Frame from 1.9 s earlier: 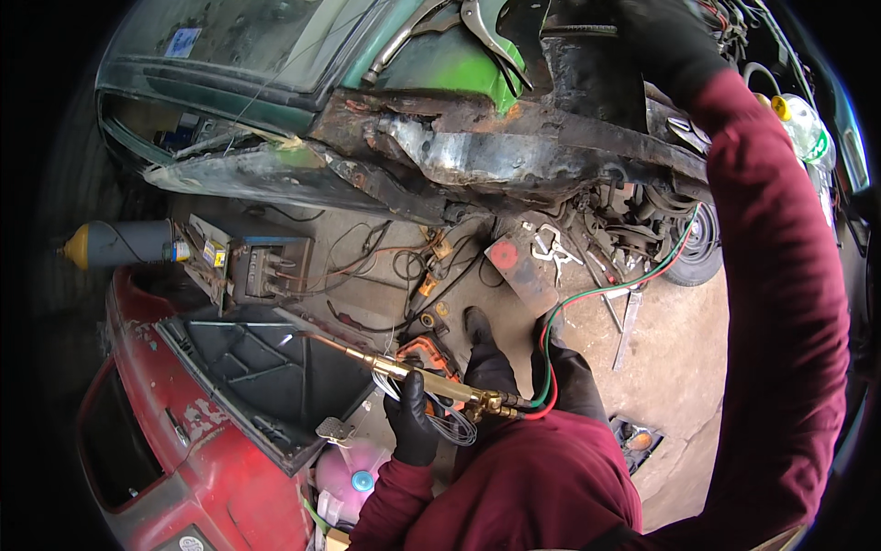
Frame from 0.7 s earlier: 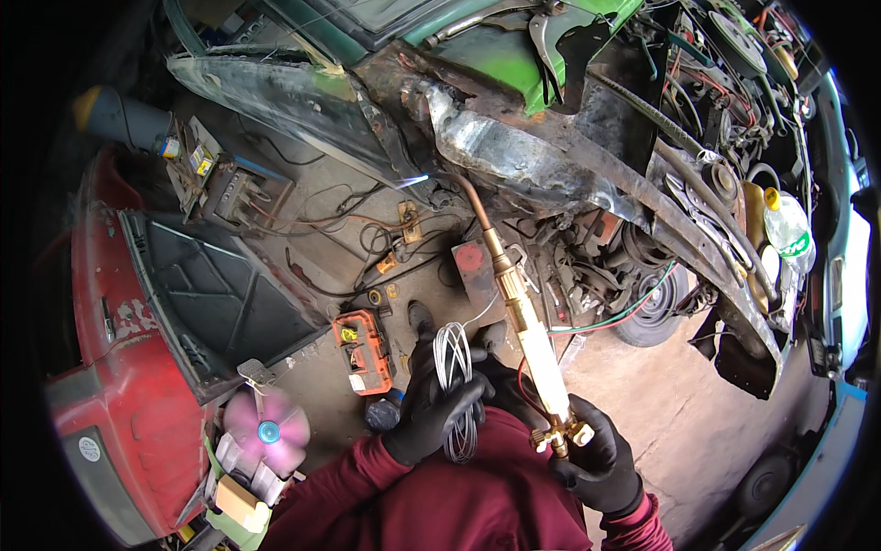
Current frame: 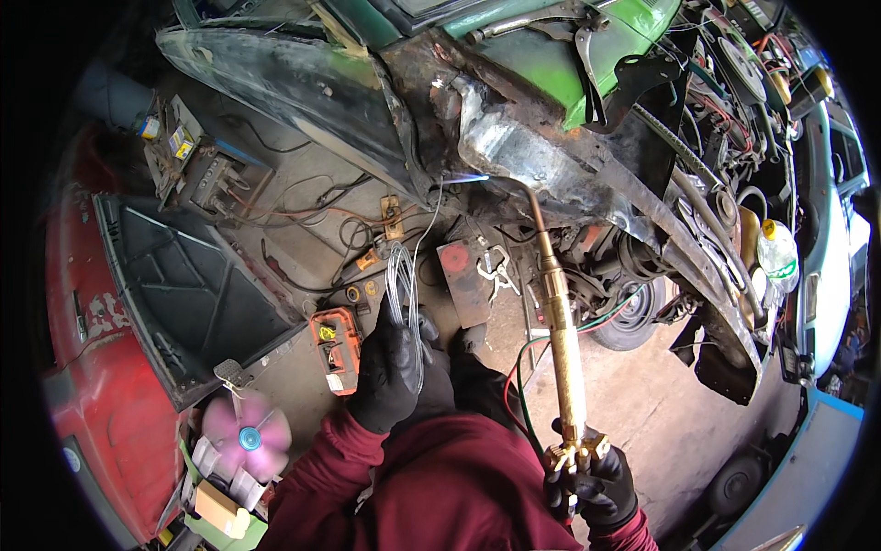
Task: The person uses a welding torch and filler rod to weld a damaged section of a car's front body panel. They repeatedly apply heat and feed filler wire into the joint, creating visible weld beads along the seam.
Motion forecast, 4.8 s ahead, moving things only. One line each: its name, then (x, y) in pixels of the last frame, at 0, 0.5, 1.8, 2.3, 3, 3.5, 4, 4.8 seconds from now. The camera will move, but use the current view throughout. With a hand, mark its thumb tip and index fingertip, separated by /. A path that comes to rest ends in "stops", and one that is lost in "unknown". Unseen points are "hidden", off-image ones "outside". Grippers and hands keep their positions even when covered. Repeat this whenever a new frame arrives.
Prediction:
brass welding torch: (562, 324) (578, 294) (563, 220) stops
coil of silver filler wire: (405, 314) (441, 274) (471, 205) stops
left hand: (403, 332)/(419, 310) (442, 313)/(428, 259) (470, 244)/(455, 190) (464, 249)/(451, 194) (472, 244)/(453, 188) unknown
right hand: (574, 483)/(560, 429) (582, 460)/(613, 381) (572, 383)/(601, 315) (571, 385)/(594, 321) (568, 387)/(588, 325) (569, 388)/(590, 326) (567, 390)/(590, 326) (556, 403)/(578, 344)

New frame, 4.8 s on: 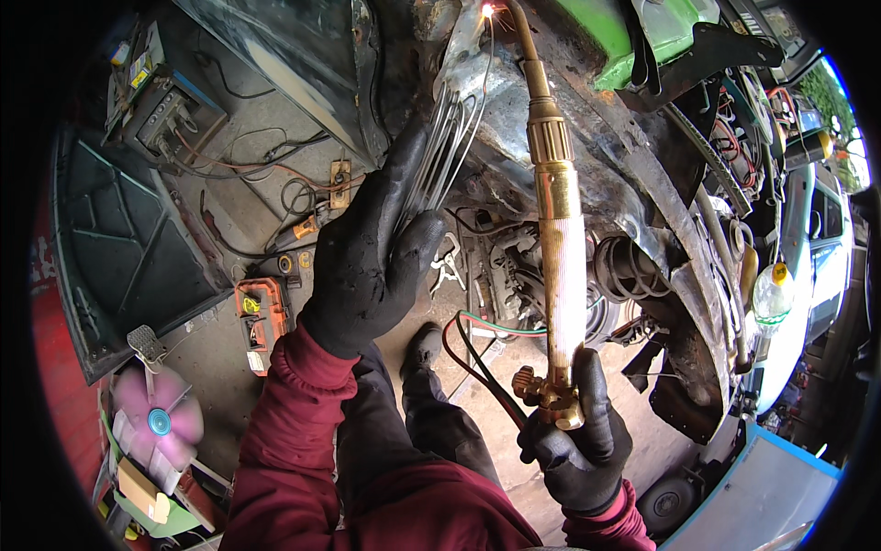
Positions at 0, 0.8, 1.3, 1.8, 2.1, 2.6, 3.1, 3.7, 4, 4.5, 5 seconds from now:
right hand: (512, 443)/(550, 371) (514, 435)/(546, 374) (518, 436)/(549, 371) (523, 436)/(565, 359) (522, 437)/(565, 360) (518, 439)/(560, 364) (523, 444)/(565, 365) (522, 443)/(566, 365) (524, 444)/(569, 366) (532, 441)/(576, 365) (536, 444)/(571, 368)

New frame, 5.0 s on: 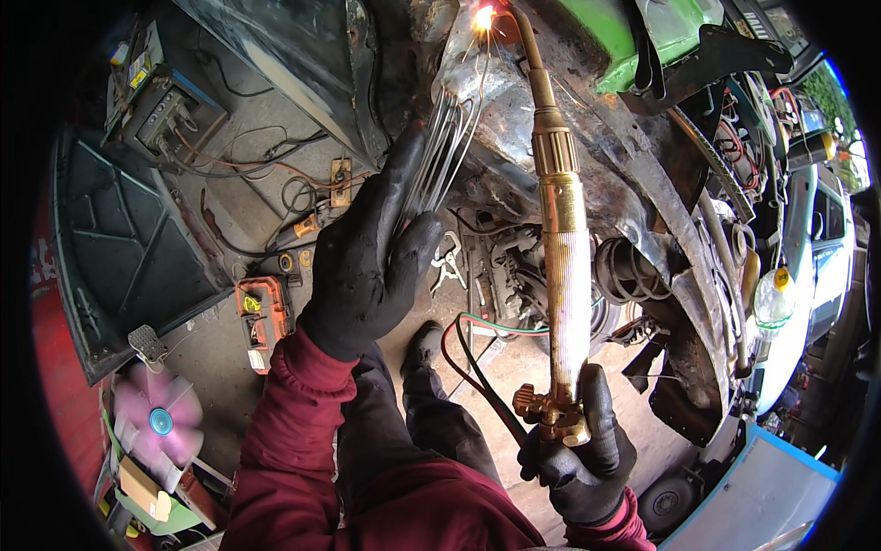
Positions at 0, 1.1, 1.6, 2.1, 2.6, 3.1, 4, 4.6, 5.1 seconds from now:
brass welding torch: (564, 226) (561, 227) (560, 227) (558, 227) (556, 225) (475, 337) (477, 289) (483, 275) (496, 263)
coil of silver filler wire: (435, 161) (435, 160) (436, 164) (436, 160) (437, 159) (391, 332) (366, 227) (364, 180) (382, 174)
left hand: (423, 219)/(413, 129) (423, 216)/(414, 126) (424, 222)/(413, 133) (423, 217)/(412, 128) (419, 221)/(406, 139) (396, 366)/(396, 324) (373, 283)/(361, 214) (366, 228)/(360, 154) (373, 225)/(369, 141)
right hand: (533, 454)/(570, 379) (532, 454)/(576, 376) (534, 452)/(569, 378) (533, 451)/(569, 378) (537, 446)/(579, 369) (480, 490)/(505, 443) (457, 463)/(488, 403) (449, 464)/(487, 398) (460, 454)/(515, 390)

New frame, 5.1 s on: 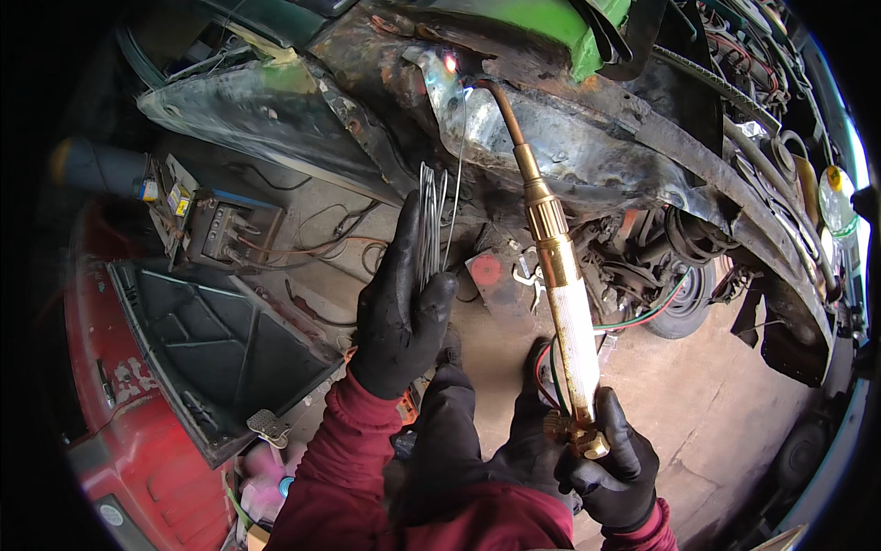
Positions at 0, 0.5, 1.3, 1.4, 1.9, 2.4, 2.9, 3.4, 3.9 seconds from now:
brass welding torch: (562, 273) (561, 253) (560, 257) (559, 276) (580, 310) (588, 272) (595, 267) (599, 249) (595, 243)
coil of silver filler wire: (432, 231) (439, 218) (439, 211) (426, 233) (409, 312) (403, 267) (406, 247) (401, 224) (394, 213)
left hand: (440, 277)/(410, 207) (452, 264)/(416, 187) (446, 263)/(412, 190) (432, 281)/(402, 215) (424, 351)/(392, 286) (410, 313)/(401, 276) (416, 290)/(416, 261) (407, 271)/(397, 220) (388, 265)/(397, 215)
right hand: (572, 458)/(607, 386) (552, 468)/(586, 392) (544, 476)/(594, 392) (554, 477)/(590, 404) (601, 465)/(630, 402) (625, 436)/(626, 368) (658, 423)/(634, 353) (686, 381)/(629, 330) (688, 380)/(635, 319)

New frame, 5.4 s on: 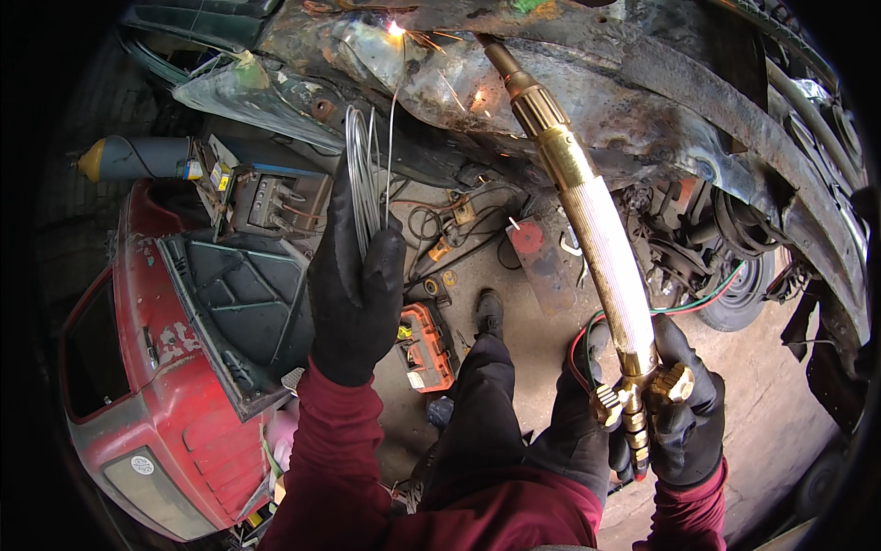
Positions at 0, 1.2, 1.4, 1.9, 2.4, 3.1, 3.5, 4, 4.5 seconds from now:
brass welding torch: (595, 220) (648, 312) (666, 373) (702, 426) (703, 433) (687, 437) (697, 435) (700, 443) (679, 433)
coil of silver filler wire: (363, 185) (412, 292) (410, 321) (435, 455) (568, 297) (538, 272) (486, 422) (404, 394) (412, 374)
left hand: (370, 232)/(367, 189) (415, 298)/(404, 245) (417, 326)/(387, 252) (425, 417)/(455, 374) (634, 188)/(644, 143) (593, 201)/(591, 193) (520, 449)/(527, 402) (445, 432)/(448, 389) (398, 358)/(439, 362)
right hand: (650, 414)/(651, 320) (671, 486)/(687, 414) (684, 511)/(695, 449) (705, 511)/(717, 457) (689, 520)/(705, 466) (668, 527)/(689, 473) (679, 523)/(697, 471) (694, 516)/(705, 465) (685, 523)/(696, 465)

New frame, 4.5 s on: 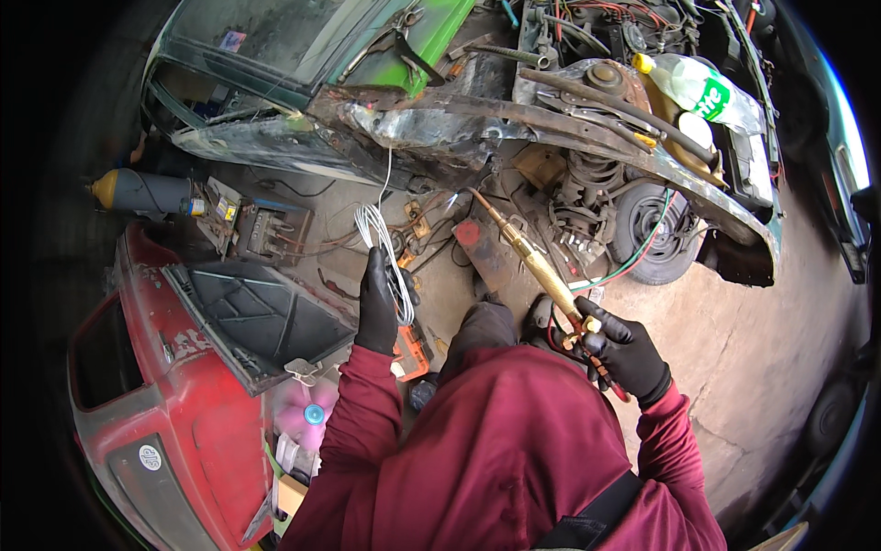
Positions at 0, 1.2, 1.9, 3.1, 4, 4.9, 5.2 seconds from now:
brass welding torch: (542, 270) (526, 237) (524, 228) (510, 216) (477, 179) (462, 166) (463, 165)
coil of silver filler wire: (384, 263) (395, 236) (397, 242) (380, 253) (367, 214) (365, 205) (365, 204)
left hand: (377, 249)/(399, 259) (389, 207)/(397, 220) (383, 196)/(407, 213) (381, 215)/(385, 214) (378, 202)/(370, 188) (375, 192)/(369, 178) (376, 190)/(370, 178)
right hand: (586, 341)/(580, 304) (562, 315)/(576, 287) (561, 316)/(575, 282) (568, 306)/(567, 264) (524, 252)/(525, 220) (502, 239)/(507, 201) (506, 238)/(507, 202)

